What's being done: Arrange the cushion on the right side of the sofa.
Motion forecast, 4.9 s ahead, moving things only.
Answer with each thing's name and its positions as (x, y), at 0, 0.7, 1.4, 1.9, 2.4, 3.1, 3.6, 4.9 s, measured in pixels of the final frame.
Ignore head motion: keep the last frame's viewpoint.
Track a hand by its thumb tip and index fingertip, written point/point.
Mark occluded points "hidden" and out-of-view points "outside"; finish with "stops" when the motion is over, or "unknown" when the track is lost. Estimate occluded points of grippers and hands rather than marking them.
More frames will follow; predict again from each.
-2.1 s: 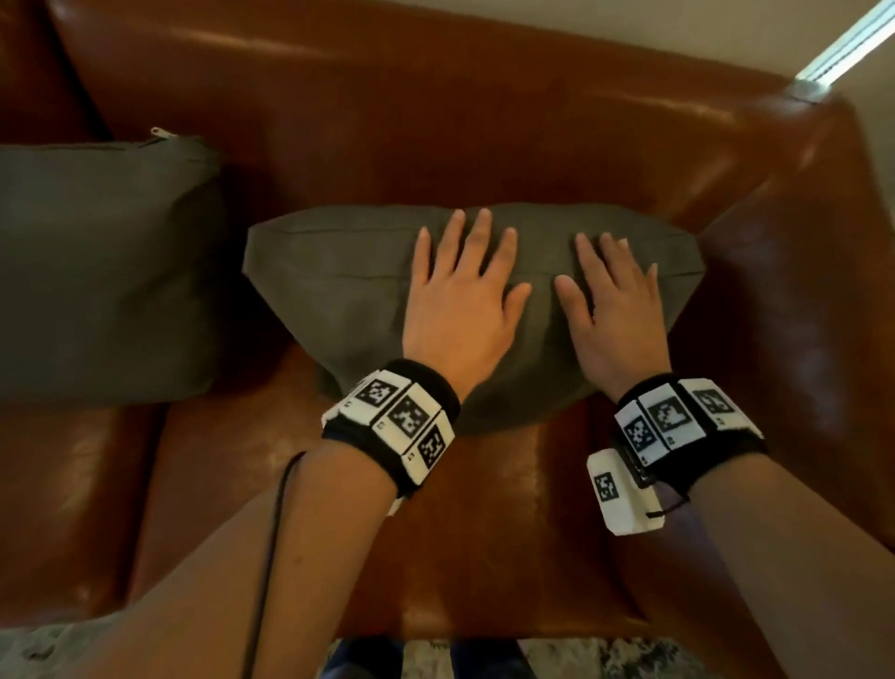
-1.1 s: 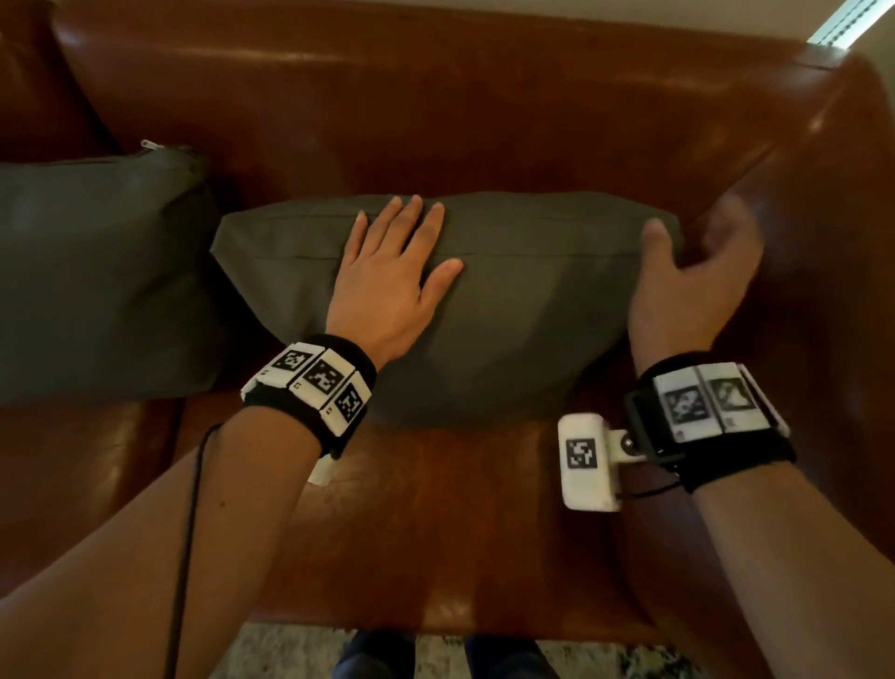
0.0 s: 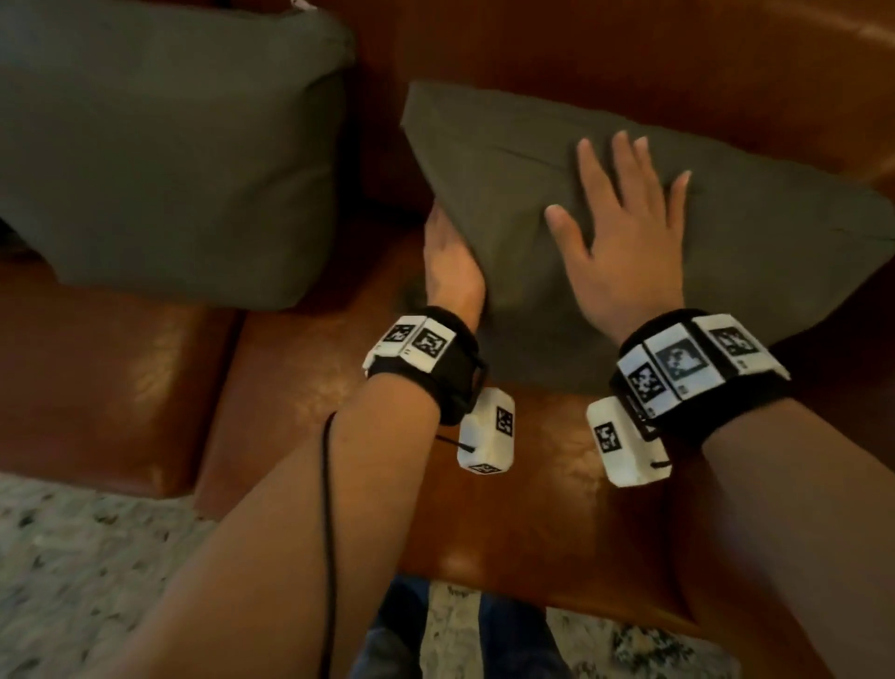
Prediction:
olive green cushion: (608, 245) (606, 251) (599, 254) (609, 245) (599, 248) (568, 249) (586, 242) (588, 247)
left hand: (457, 198)/(465, 198) (427, 325)/(428, 334) (406, 322)/(393, 321) (751, 231)/(744, 192) (723, 194)/(698, 151) (711, 199)/(689, 154) (714, 203)/(692, 158) (694, 192)/(678, 148)
right hand: (558, 205)/(587, 143) (554, 214)/(586, 153) (547, 218)/(583, 156) (732, 302)/(777, 238) (764, 312)/(753, 291) (646, 364)/(637, 375) (719, 332)/(721, 311) (635, 344)/(679, 354)

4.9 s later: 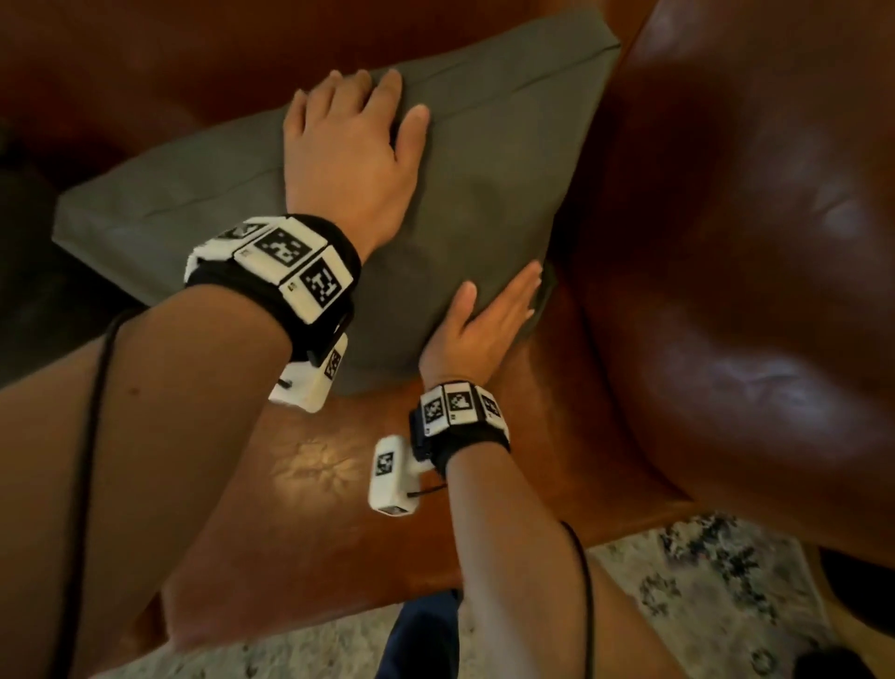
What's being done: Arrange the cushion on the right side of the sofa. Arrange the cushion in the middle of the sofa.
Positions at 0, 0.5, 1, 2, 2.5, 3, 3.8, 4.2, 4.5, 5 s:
olive green cushion: (385, 210) (352, 212) (358, 215) (379, 202) (380, 198) (379, 208) (366, 204) (371, 200) (398, 234) (398, 234)
left hand: (413, 109)/(389, 72) (446, 232)/(419, 154) (215, 271)/(150, 272) (327, 383)/(327, 384) (438, 365)/(438, 375) (452, 392)/(452, 387) (327, 384)/(326, 373) (302, 272)/(233, 209) (183, 475)/(159, 417) outside
right hand: (469, 282)/(526, 267) (403, 188)/(400, 117) (376, 197)/(369, 108) (370, 187)/(361, 109) (441, 336)/(447, 336) (448, 380)/(455, 381) (457, 333)/(452, 339) (405, 256)/(405, 183) (468, 389)/(472, 326) (330, 656)/(326, 649)

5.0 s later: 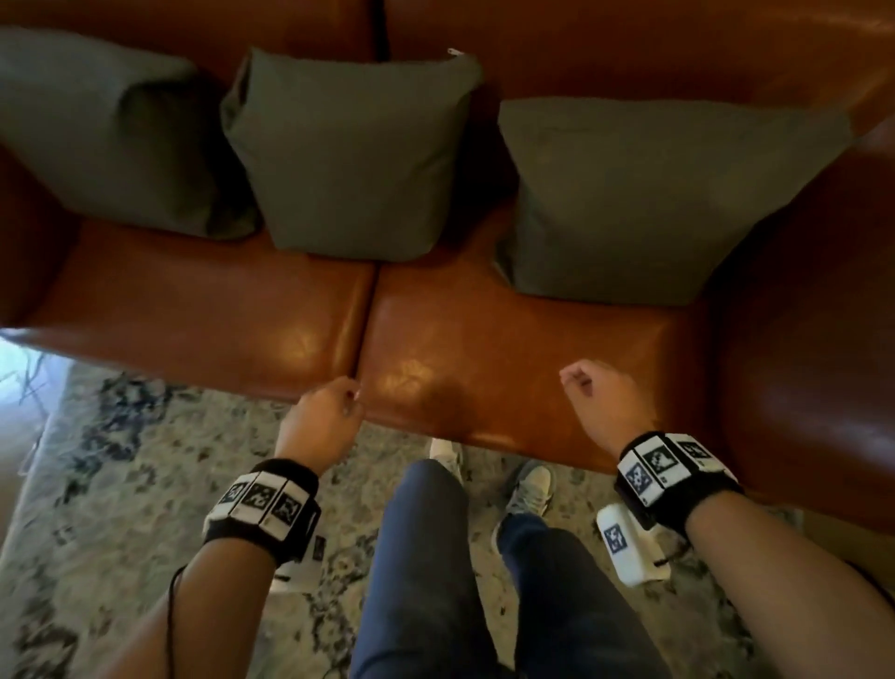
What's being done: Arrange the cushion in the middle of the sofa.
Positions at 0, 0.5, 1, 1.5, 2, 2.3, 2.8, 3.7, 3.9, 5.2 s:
olive green zippered cushion: (352, 154) (352, 154) (352, 154) (377, 143) (392, 160) (391, 157) (384, 157) (393, 157) (392, 155) (366, 146)
left hand: (362, 402)/(362, 393) (257, 334)/(267, 325) (171, 212)/(182, 216) (191, 164)/(204, 169) (252, 101)/(250, 80) (242, 91)/(247, 90) (225, 81)/(231, 79) (261, 90)/(271, 83) (259, 84)/(265, 83) (211, 18)/(218, 23)
right hand: (565, 378)/(557, 379) (369, 327)/(363, 332) (269, 147)/(269, 155) (235, 73)/(255, 48) (274, 85)/(281, 60) (279, 74)/(291, 60) (270, 63)/(284, 58) (277, 58)/(289, 91) (273, 55)/(282, 81) (221, 77)/(228, 71)

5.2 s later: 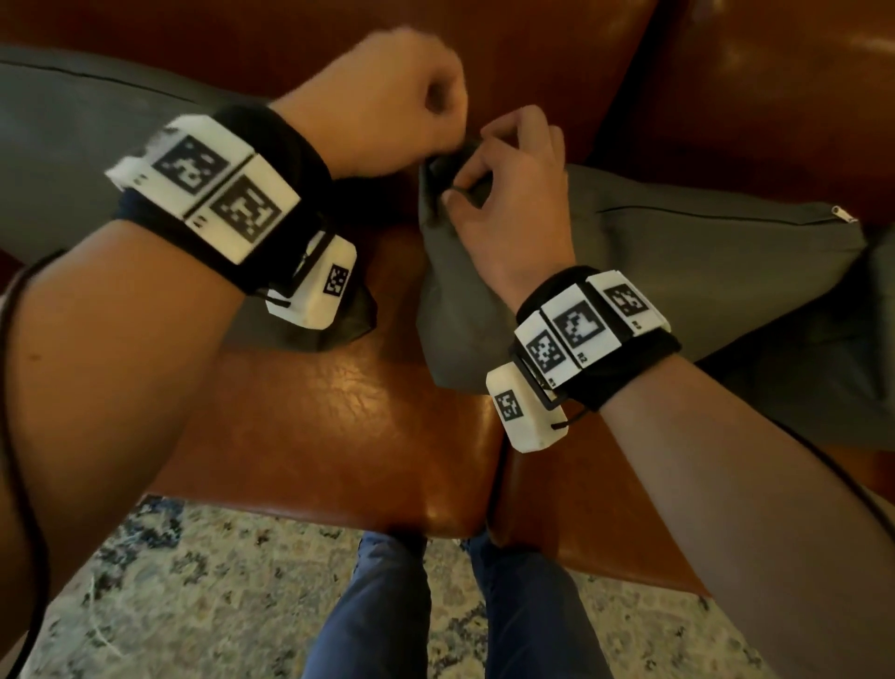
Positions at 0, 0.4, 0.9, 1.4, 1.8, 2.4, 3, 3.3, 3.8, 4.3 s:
olive green zippered cushion: (608, 273) (611, 269) (615, 255) (614, 256) (606, 254) (601, 269) (601, 279) (610, 280) (630, 295) (653, 298)
left hand: (461, 110)/(463, 114) (442, 169)/(474, 147) (454, 136)/(459, 134) (450, 108)/(456, 126) (420, 103)/(428, 126) (538, 175)/(532, 118) (688, 267)/(688, 218) (751, 304)/(761, 194) (788, 299)/(779, 211) (676, 247)/(647, 158)
right hand: (443, 197)/(459, 191) (458, 183)/(474, 183) (467, 169)/(492, 146) (469, 175)/(461, 147) (505, 195)/(507, 159) (599, 222)/(615, 178) (800, 257)/(807, 267) (808, 269)/(769, 281) (776, 387)/(760, 377) (734, 390)/(726, 391)

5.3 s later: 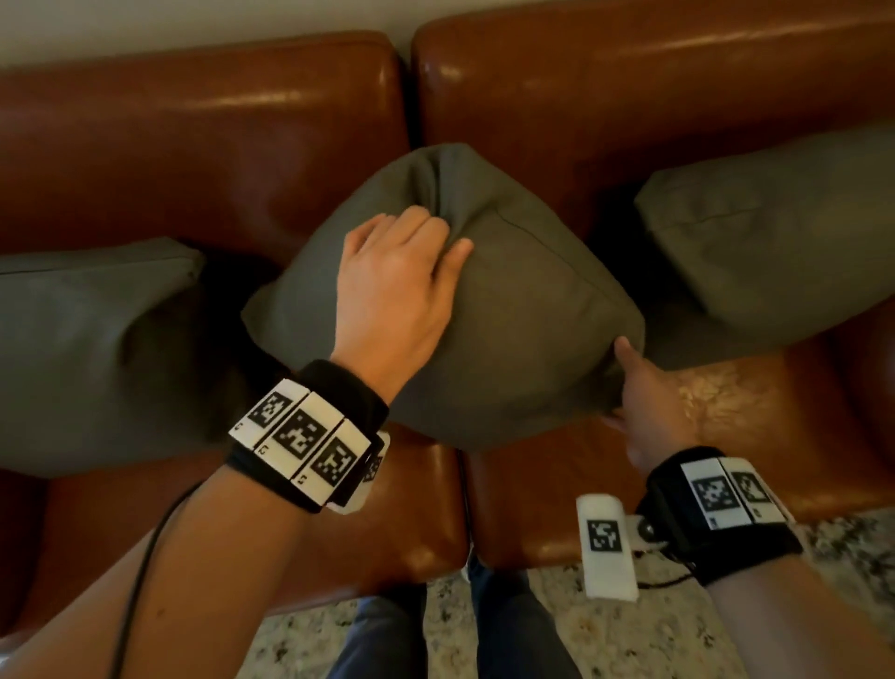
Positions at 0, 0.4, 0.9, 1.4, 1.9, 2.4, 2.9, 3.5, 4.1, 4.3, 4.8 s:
olive green zippered cushion: (461, 301) (433, 276) (434, 279) (439, 276) (436, 278) (447, 277) (438, 280) (442, 278) (434, 281) stops
left hand: (462, 236)/(445, 267) (322, 278)/(312, 316) (359, 301)/(361, 313) (334, 249)/(337, 237) (300, 236)/(298, 233) (348, 237)/(334, 253) (302, 230)/(294, 241) (323, 245)/(316, 247) (301, 242)/(289, 251) (290, 234)/(277, 242) (289, 227)/(283, 239)
right hand: (619, 337)/(614, 345) (552, 210)/(542, 234) (323, 245)/(351, 221) (358, 233)/(363, 238) (365, 228)/(364, 236) (361, 227)/(360, 235) (367, 229)/(368, 228) (361, 226)/(365, 228) (366, 232)/(374, 224) (369, 238)/(376, 220) (327, 269)/(323, 263)

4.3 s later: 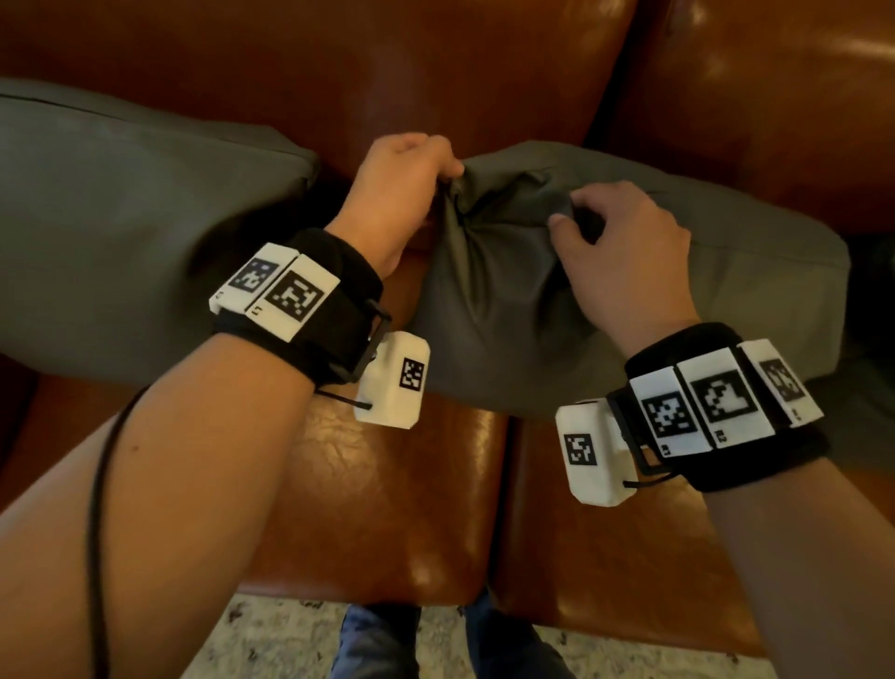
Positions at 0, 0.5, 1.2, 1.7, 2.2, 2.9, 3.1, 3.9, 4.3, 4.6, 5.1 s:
olive green zippered cushion: (626, 283) (629, 278) (625, 285) (623, 285) (621, 284) (625, 278) (622, 277) (620, 284) (619, 285) (619, 287) (689, 300)
left hand: (450, 168)/(440, 172) (448, 158)/(442, 171) (475, 184)/(481, 170) (426, 105)/(432, 115) (474, 175)/(466, 162) (401, 140)/(421, 162) (445, 172)/(444, 185) (459, 151)/(470, 163) (477, 161)/(476, 168) (447, 130)/(427, 165) (691, 239)/(666, 149)
right hand: (560, 203)/(566, 183) (486, 228)/(480, 218) (499, 218)/(498, 213) (496, 218)/(503, 212) (496, 210)/(496, 199) (492, 193)/(509, 164) (498, 180)/(499, 183) (475, 208)/(455, 188) (559, 255)/(560, 214) (691, 332)/(704, 291) (877, 339)/(889, 299)

